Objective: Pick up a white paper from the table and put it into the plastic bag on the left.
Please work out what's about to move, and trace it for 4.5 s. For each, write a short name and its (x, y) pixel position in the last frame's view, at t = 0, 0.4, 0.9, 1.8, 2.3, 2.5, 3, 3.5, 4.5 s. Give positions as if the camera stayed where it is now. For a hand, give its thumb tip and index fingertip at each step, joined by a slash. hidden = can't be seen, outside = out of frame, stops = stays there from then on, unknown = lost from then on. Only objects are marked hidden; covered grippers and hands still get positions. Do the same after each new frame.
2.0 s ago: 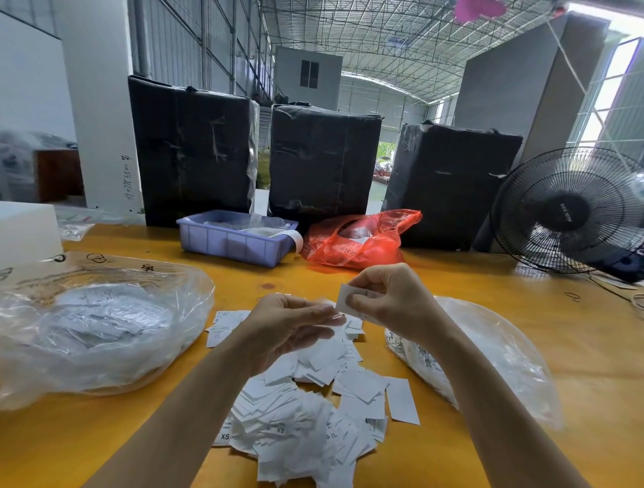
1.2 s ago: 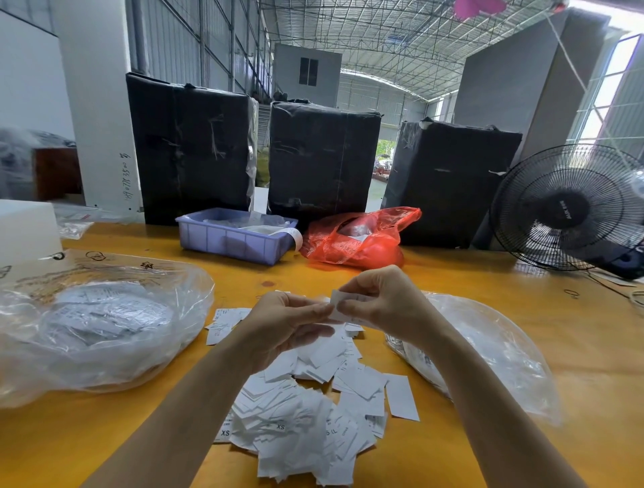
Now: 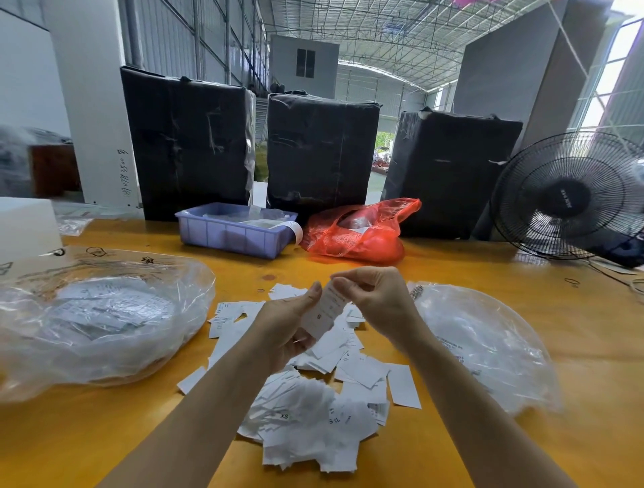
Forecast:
small clear plastic sleeve: hidden hidden hidden hidden hidden (358, 279) (328, 308) (297, 314) (313, 306)
left hand: (324, 281)/(330, 302) (316, 279)/(328, 304) (167, 273)/(166, 273) (252, 277)/(239, 249) (325, 300)/(321, 281) (351, 275)/(344, 277) (327, 314)/(320, 307) (297, 315)/(295, 314) (316, 296)/(315, 302)
right hand: (334, 278)/(330, 276) (326, 300)/(323, 290) (412, 279)/(410, 284) (465, 322)/(474, 327) (455, 298)/(458, 303) (366, 298)/(366, 300) (326, 311)/(324, 303) (311, 359)/(311, 333) (345, 294)/(332, 285)

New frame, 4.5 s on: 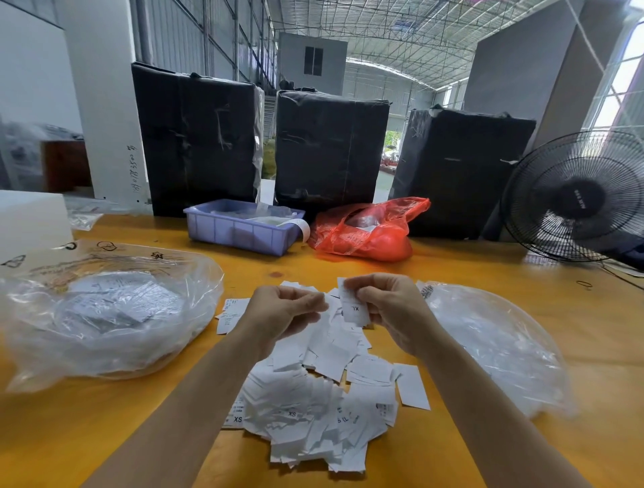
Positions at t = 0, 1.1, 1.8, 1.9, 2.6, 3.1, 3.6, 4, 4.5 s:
white paper tag marked XL: (353, 303) (352, 334) (354, 272) (355, 273) (352, 274) (354, 285) (346, 292) (328, 314) (316, 320)
small clear plastic sleeve: (322, 304) hidden hidden hidden hidden hidden (338, 298) (328, 313) (316, 319)
left hand: (325, 294)/(324, 300) (346, 333)/(343, 308) (343, 308)/(341, 311) (344, 307)/(343, 311) (340, 305)/(338, 309) (337, 299)/(336, 305) (330, 283)/(334, 298) (331, 289)/(329, 301) (325, 286)/(327, 299)
right hand: (354, 292)/(342, 283) (332, 325)/(335, 326) (342, 277)/(347, 268) (341, 280)/(348, 270) (339, 280)/(346, 269) (342, 293)/(345, 289) (349, 282)/(353, 265) (343, 291)/(333, 292) (326, 298)/(324, 296)

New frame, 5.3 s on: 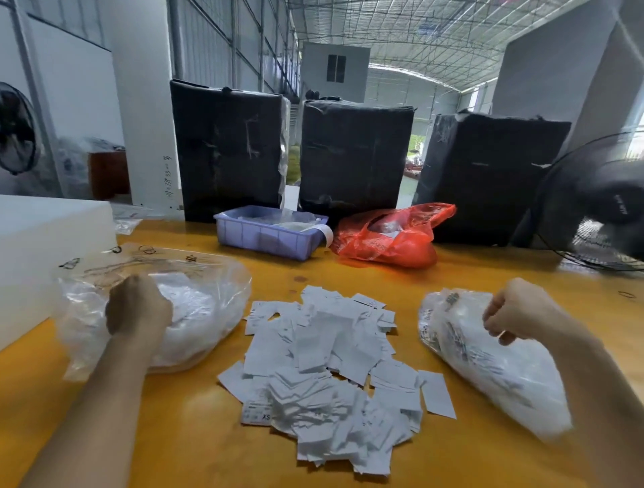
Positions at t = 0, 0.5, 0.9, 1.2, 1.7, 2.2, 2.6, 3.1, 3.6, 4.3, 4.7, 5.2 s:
white paper tag marked XS: hidden hidden hidden hidden hidden (361, 350) (382, 314) (388, 291) (374, 278) (361, 286) (368, 299) (358, 318)
small clear plastic sleeve: hidden hidden hidden (369, 314) (354, 318) (329, 301) (330, 309) (339, 306) hidden hidden hidden hidden
left hand: (152, 303)/(144, 303) (253, 275)/(236, 250) (321, 283)/(313, 263) (365, 277)/(375, 303) (354, 326)/(352, 326) (333, 313)/(334, 311) (336, 304)/(320, 291) (339, 325)/(346, 299) (359, 314)/(351, 316) (371, 332)/(365, 327) (361, 327)/(357, 322) (358, 303)/(358, 307)
right hand: (486, 326)/(487, 328) (502, 353)/(511, 353) (512, 308)/(513, 305) (372, 309)/(376, 307) (358, 303)/(357, 313) (359, 344)/(366, 344) (366, 313)/(369, 303) (385, 289)/(400, 273) (381, 270)/(382, 271) (364, 282)/(367, 278) (372, 295)/(376, 291) (368, 303)/(359, 308)

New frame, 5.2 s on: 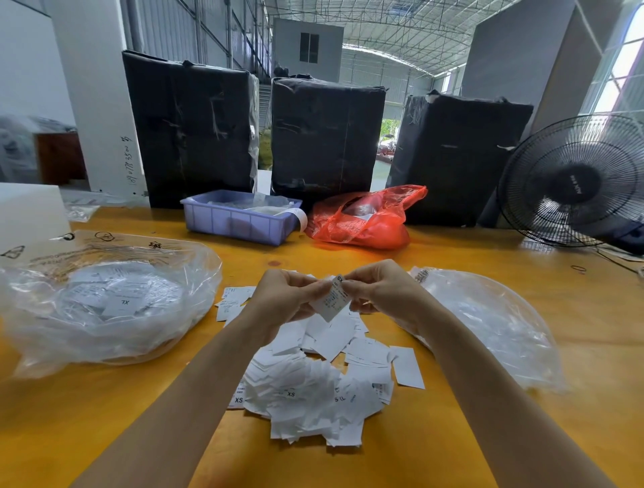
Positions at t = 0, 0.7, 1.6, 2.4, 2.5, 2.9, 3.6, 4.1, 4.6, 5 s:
white paper tag marked XS: (331, 299) (340, 298) (356, 260) (351, 265) (348, 268) (341, 278) (313, 301) (318, 302) (315, 316) hidden
small clear plastic sleeve: hidden hidden hidden (313, 271) (314, 272) (313, 275) (313, 300) (318, 300) (315, 312) hidden
left hand: (330, 283)/(331, 288) (331, 291)/(323, 283) (325, 277)/(317, 271) (320, 272)/(312, 268) (319, 272)/(312, 268) (318, 272)/(311, 270) (320, 279)/(315, 280) (317, 277)/(310, 287) (312, 305)/(305, 305) (146, 278)/(140, 276)
right hand: (340, 283)/(332, 289) (342, 290)/(335, 279) (345, 263)/(352, 259) (338, 267)/(345, 263) (335, 270)/(341, 267) (329, 283)/(334, 281) (320, 296)/(324, 272) (331, 285)/(323, 287) (327, 296)/(322, 299) (397, 263)/(394, 265)

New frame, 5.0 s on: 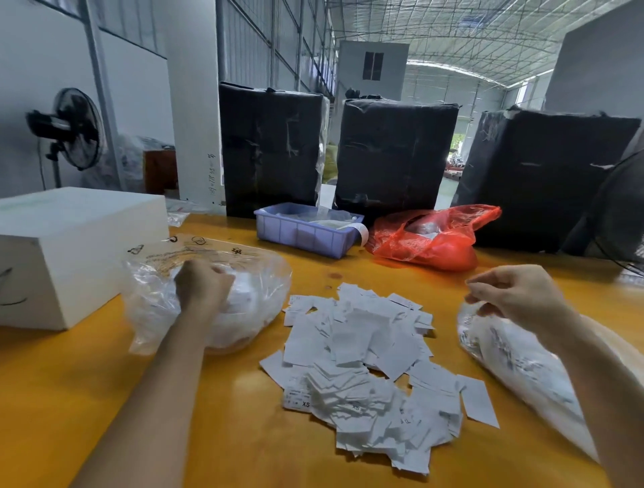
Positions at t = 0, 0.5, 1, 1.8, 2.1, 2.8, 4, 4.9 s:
white paper tag marked L: hidden hidden hidden hidden hidden hidden (403, 328) (428, 310)
small clear plastic sleeve: hidden hidden hidden (394, 319) (387, 330) (399, 329) (374, 324) hidden
left hand: (229, 279)/(224, 278) (296, 268)/(282, 249) (364, 317)/(365, 303) (401, 294)/(409, 324) (385, 328)/(385, 331) (398, 335)/(386, 321) (371, 319)/(371, 319) (401, 339)/(395, 338)
right hand: (471, 287)/(468, 289) (533, 369)/(554, 364) (523, 352)/(534, 349) (392, 304)/(393, 317) (389, 316)/(385, 328) (403, 325)/(400, 323) (420, 328)/(417, 333) (422, 306)/(422, 304)

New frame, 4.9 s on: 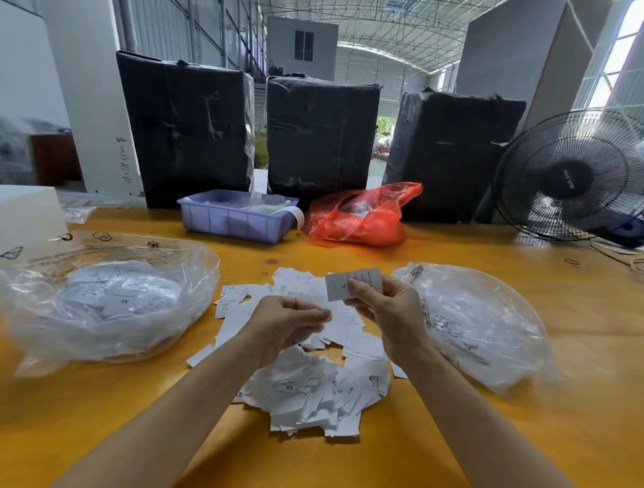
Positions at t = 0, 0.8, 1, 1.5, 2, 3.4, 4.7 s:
white paper tag marked L: (354, 284) (352, 288) (356, 282) (357, 282) (339, 300) (317, 321) hidden
small clear plastic sleeve: hidden hidden hidden hidden (325, 307) (317, 319) hidden
left hand: (330, 315)/(326, 314) (330, 317)/(326, 316) (331, 316)/(326, 316) (332, 318)/(327, 318) (330, 307)/(328, 313) (324, 288)/(333, 305) (192, 265)/(174, 249)
right hand: (349, 281)/(349, 279) (347, 283)/(348, 280) (353, 279)/(354, 277) (354, 278)/(355, 277) (335, 296)/(334, 294) (324, 306)/(325, 292) (477, 305)/(479, 326)

